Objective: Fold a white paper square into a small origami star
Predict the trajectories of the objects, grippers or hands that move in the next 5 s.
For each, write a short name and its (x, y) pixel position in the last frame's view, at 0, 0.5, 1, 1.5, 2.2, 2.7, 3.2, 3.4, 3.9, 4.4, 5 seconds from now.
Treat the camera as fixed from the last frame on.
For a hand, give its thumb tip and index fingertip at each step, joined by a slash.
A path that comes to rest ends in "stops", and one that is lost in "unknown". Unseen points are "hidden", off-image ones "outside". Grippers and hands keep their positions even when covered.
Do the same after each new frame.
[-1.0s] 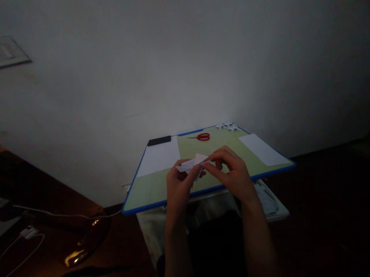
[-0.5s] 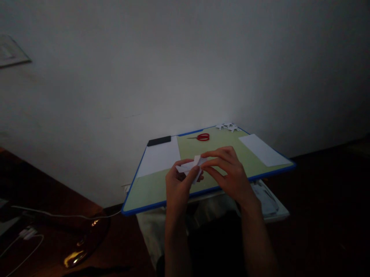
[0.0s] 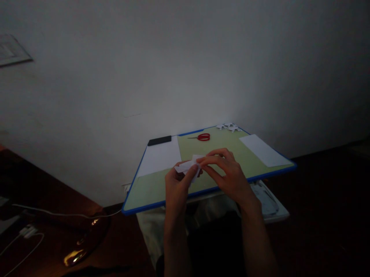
folded white origami paper: (192, 165) (193, 167) (197, 172) (199, 165) (201, 170) (202, 174) (202, 174) (202, 173) (200, 171) stops
left hand: (198, 165)/(196, 164) (199, 167)/(198, 168) (195, 164)/(195, 162) (202, 166)/(197, 162) (204, 166)/(203, 164) (208, 171)/(206, 166) (208, 170)/(206, 166) (207, 169)/(204, 164) (204, 168)/(201, 164) (205, 170)/(203, 163) (207, 170)/(204, 162)
right hand: (203, 167)/(199, 165) (203, 168)/(197, 166) (205, 167)/(198, 170) (206, 160)/(205, 160) (204, 160)/(203, 156) (205, 161)/(202, 157) (206, 161)/(204, 157) (206, 161)/(203, 157) (208, 161)/(207, 157) (205, 161)/(204, 161) (204, 161)/(208, 163)

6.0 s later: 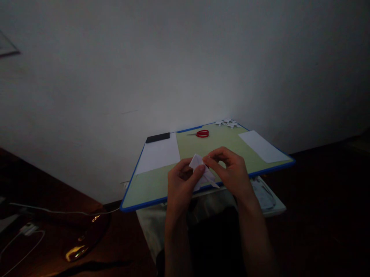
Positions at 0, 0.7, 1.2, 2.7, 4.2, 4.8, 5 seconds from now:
folded white origami paper: (201, 170) (201, 170) (200, 167) (198, 159) (199, 169) stops
left hand: (207, 166)/(203, 161) (208, 168)/(203, 163) (204, 165)/(200, 158) (199, 159)/(196, 156) (202, 168)/(200, 163) (204, 166)/(200, 165) (203, 165)/(199, 165)
right hand: (204, 159)/(208, 161) (205, 162)/(204, 166) (204, 160)/(206, 166) (207, 153)/(211, 153) (212, 172)/(202, 167) (206, 165)/(206, 165) (205, 163)/(207, 161)

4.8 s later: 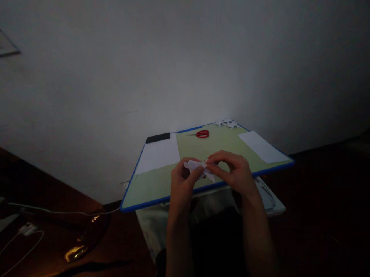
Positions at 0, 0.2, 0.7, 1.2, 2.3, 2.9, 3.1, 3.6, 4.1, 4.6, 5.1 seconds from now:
left hand: (204, 166)/(201, 165) (204, 165)/(200, 165) (210, 166)/(201, 159) (207, 166)/(199, 158) (203, 165)/(193, 160) (204, 166)/(195, 162) (204, 166)/(193, 162) (204, 163)/(199, 159) (203, 165)/(199, 165) (203, 172)/(201, 171) (207, 172)/(204, 169)
right hand: (207, 165)/(207, 166) (206, 163)/(207, 162) (207, 160)/(210, 160) (205, 158)/(209, 160) (200, 163)/(202, 158) (204, 160)/(202, 165) (204, 159)/(204, 166) (207, 155)/(207, 161) (204, 162)/(206, 165) (209, 170)/(206, 174) (210, 169)/(210, 170)

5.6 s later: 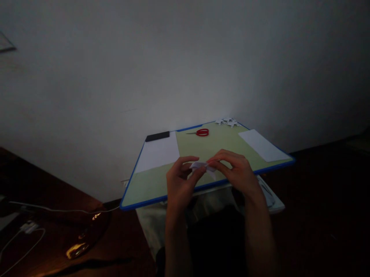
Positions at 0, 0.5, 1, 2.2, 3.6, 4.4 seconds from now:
folded white origami paper: (202, 167) (201, 165) (201, 160) (199, 159) (203, 165) (205, 165)
left hand: (207, 169)/(199, 160) (204, 165)/(199, 161) (201, 165)/(199, 161) (198, 163)/(195, 160) (205, 167)/(203, 163) (208, 166)/(204, 163)
right hand: (208, 164)/(208, 167) (207, 166)/(202, 162) (207, 162)/(205, 159) (204, 165)/(202, 156) (207, 166)/(207, 163) (210, 163)/(210, 163)

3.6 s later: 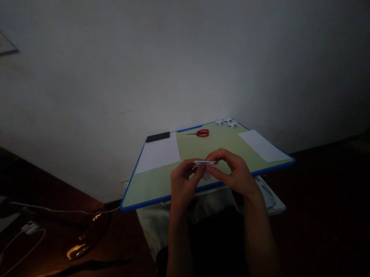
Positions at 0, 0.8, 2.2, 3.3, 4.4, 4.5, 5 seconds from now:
folded white origami paper: (204, 165) (206, 166) (202, 165) (203, 169) (207, 174) (207, 177) (205, 169)
left hand: (206, 167)/(204, 164) (208, 166)/(205, 164) (199, 161)/(201, 156) (205, 173)/(199, 163) (208, 176)/(207, 175) (211, 179)/(206, 174) (205, 171)/(198, 172)
right hand: (208, 167)/(208, 163) (211, 164)/(211, 164) (202, 172)/(204, 164) (210, 172)/(208, 168) (212, 171)/(208, 173) (212, 173)/(209, 175) (205, 174)/(208, 171)

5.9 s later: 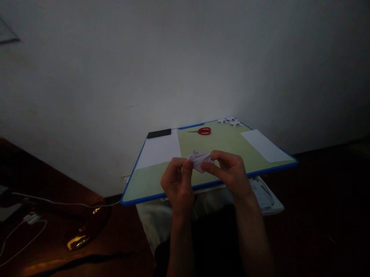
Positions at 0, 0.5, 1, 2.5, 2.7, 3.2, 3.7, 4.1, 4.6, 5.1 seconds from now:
folded white origami paper: (199, 160) (204, 150) (196, 154) (197, 174) stops
left hand: (191, 161)/(193, 168) (206, 161)/(206, 170) (198, 162)/(199, 172) (193, 178)/(195, 174) (193, 176)/(196, 175) (192, 176)/(195, 176) (192, 174)/(194, 178) (192, 173)/(195, 176) stops
right hand: (201, 166)/(207, 167) (206, 156)/(209, 160) (199, 162)/(199, 158) (203, 180)/(197, 173) (204, 176)/(198, 173) (203, 176)/(199, 175) (203, 175)/(200, 177) (202, 175)/(201, 176) (201, 174)/(197, 174) (201, 171)/(200, 173)

